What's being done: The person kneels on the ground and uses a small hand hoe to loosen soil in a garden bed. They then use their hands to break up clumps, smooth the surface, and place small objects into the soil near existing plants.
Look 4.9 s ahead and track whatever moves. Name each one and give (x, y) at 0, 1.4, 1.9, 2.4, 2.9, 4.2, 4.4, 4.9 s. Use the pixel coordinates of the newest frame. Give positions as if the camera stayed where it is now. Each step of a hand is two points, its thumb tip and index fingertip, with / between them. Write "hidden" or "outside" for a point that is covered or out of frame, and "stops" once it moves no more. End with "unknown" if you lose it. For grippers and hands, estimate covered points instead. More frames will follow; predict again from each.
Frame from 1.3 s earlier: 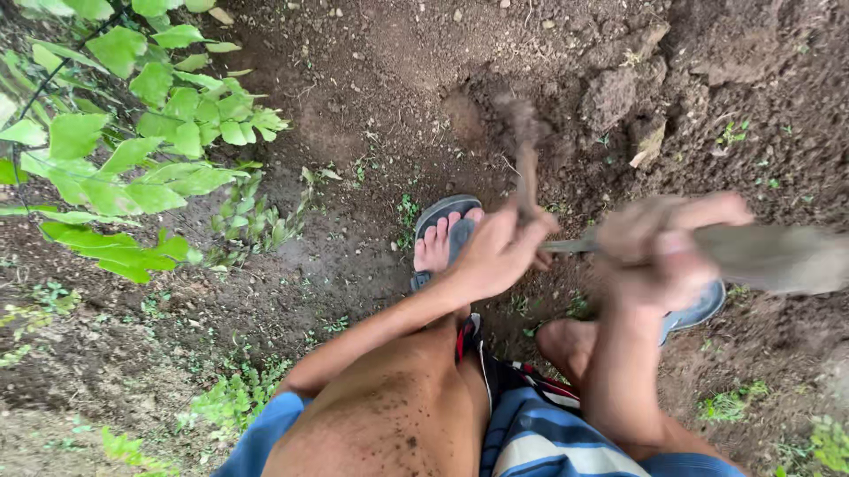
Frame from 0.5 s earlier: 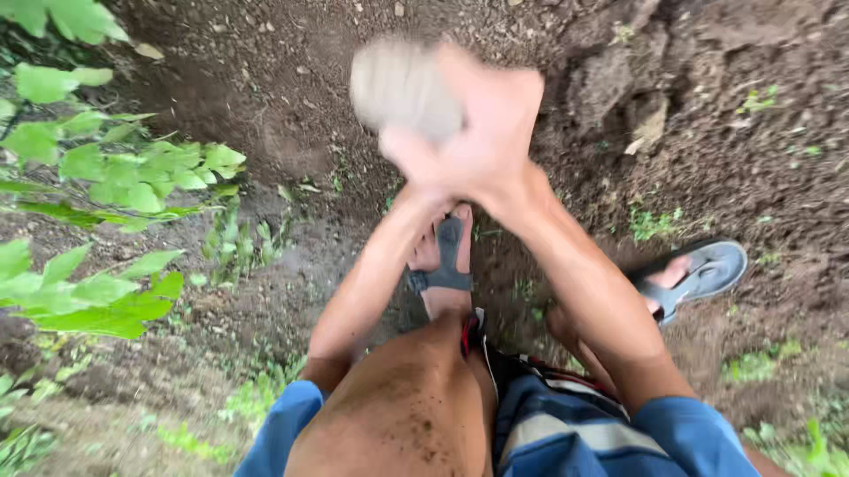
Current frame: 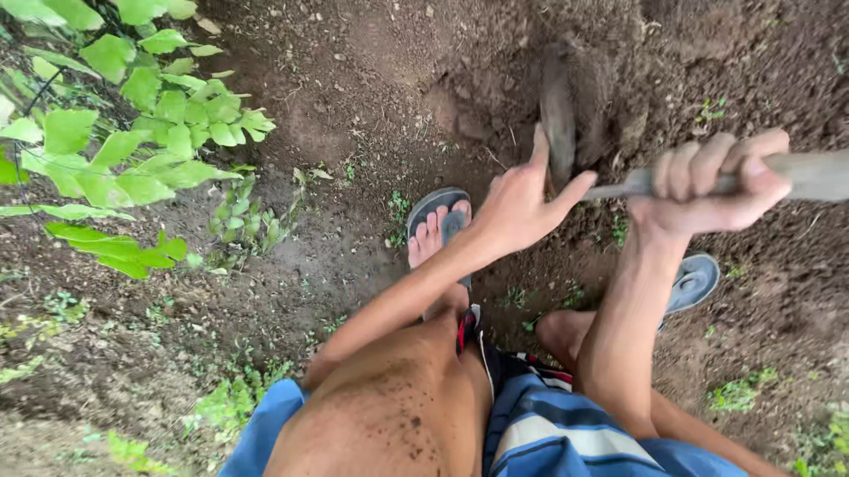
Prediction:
small hand hoe with wooden handle: (600, 191) (542, 210) (409, 207) (461, 104) (541, 219) (561, 178) (458, 208) (429, 256)
left hand: (583, 181)/(534, 148) (515, 178)/(506, 203) (401, 223)/(431, 203) (444, 127)/(438, 159) (525, 196)/(477, 224) (540, 178)/(519, 200) (468, 220)/(492, 204) (441, 276)/(465, 256)
right hand: (753, 165)/(728, 177) (609, 168)/(615, 173) (378, 228)/(388, 225) (450, 69)/(456, 61) (612, 147)/(600, 164) (605, 122)/(618, 142) (422, 275)/(431, 245) (372, 328)/(385, 309)

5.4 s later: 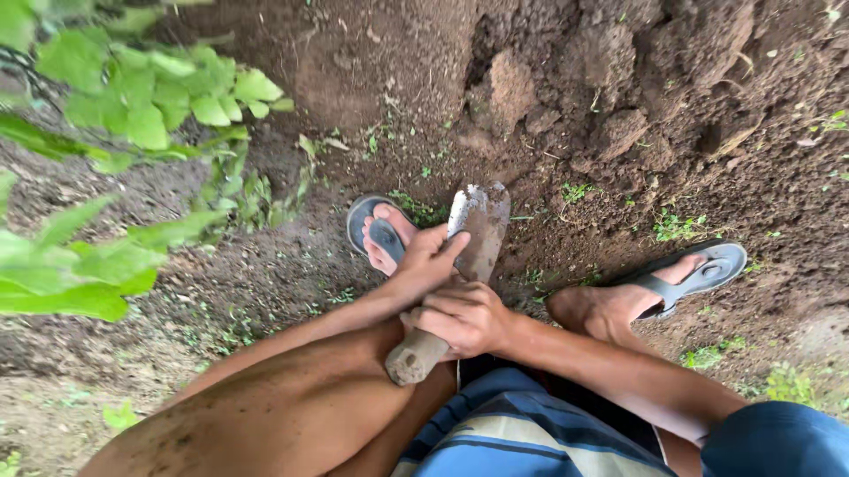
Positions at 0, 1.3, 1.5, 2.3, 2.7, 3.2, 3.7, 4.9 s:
small hand hoe with wooden handle: (468, 265) (477, 270) (475, 256) (580, 209) (571, 281) (447, 262) (446, 218) (424, 266)
left hand: (467, 238)/(469, 241) (475, 230)/(475, 245) (478, 212)/(476, 225) (539, 139)/(511, 161) (534, 238)/(537, 234) (437, 222)/(440, 228) (452, 154)/(434, 164) (431, 279)/(442, 259)
right hand: (422, 343)/(421, 318) (454, 352)/(445, 326) (450, 332)/(443, 309) (628, 164)/(620, 183) (572, 291)/(578, 284) (419, 365)/(417, 326) (443, 268)/(452, 233) (400, 345)/(400, 327)

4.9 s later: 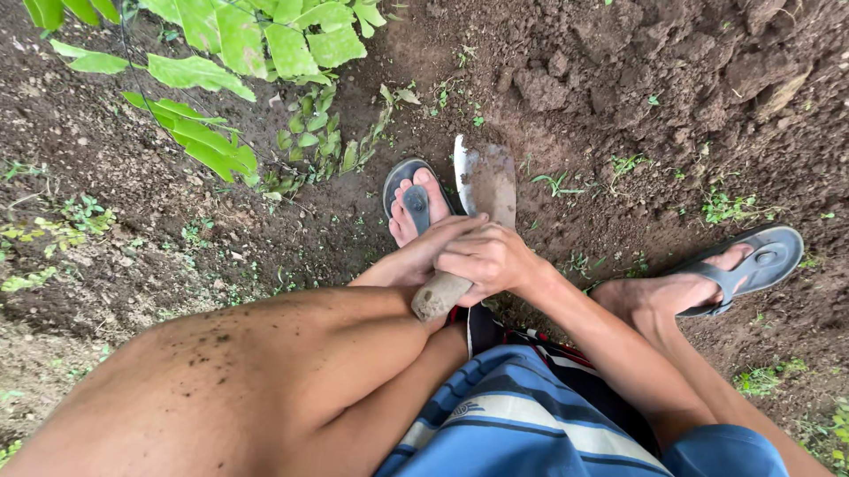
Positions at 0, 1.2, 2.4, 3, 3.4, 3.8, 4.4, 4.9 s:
small hand hoe with wooden handle: (478, 216) (533, 125) (660, 152) (644, 170) (744, 62) outside (661, 86) (610, 4)
left hand: (482, 234)/(492, 221) (536, 124)/(545, 132) (574, 106)/(546, 41) (571, 111)/(575, 74) (563, 114)/(565, 78) (532, 80)/(507, 63) (543, 83)/(508, 12) (504, 47)/outside
right hand: (451, 291)/(454, 268) (532, 119)/(536, 91) (733, 132)/(832, 99) (705, 185)/(725, 158) (694, 127)/(654, 146) (621, 33)/(597, 65) (616, 153)/(597, 165) (568, 70)/(553, 104)

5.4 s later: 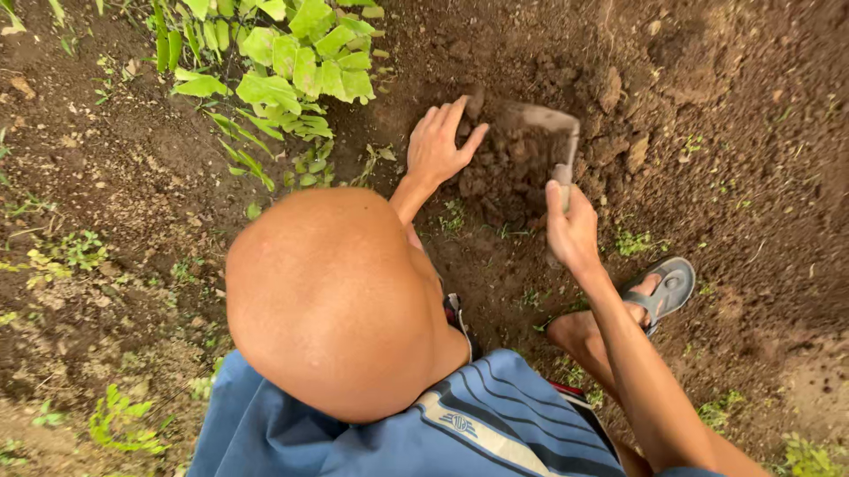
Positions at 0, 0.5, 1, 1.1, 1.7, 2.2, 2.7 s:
small hand hoe with wooden handle: (572, 136) (572, 43) (544, 152) (544, 142) (542, 31) (554, 106) outside
left hand: (480, 128)/(463, 100) (465, 98)/(440, 73) (473, 102)/(439, 59) (469, 100)/(439, 60) (473, 101)/(431, 53) (480, 109)/(452, 60) (480, 103)/(450, 55)
right hand: (555, 181)/(550, 201) (532, 89)/(524, 107) (522, 174)/(521, 198) (528, 177)/(526, 196) (517, 71)/(507, 102) (529, 156)/(523, 173) (538, 29)/(531, 58)

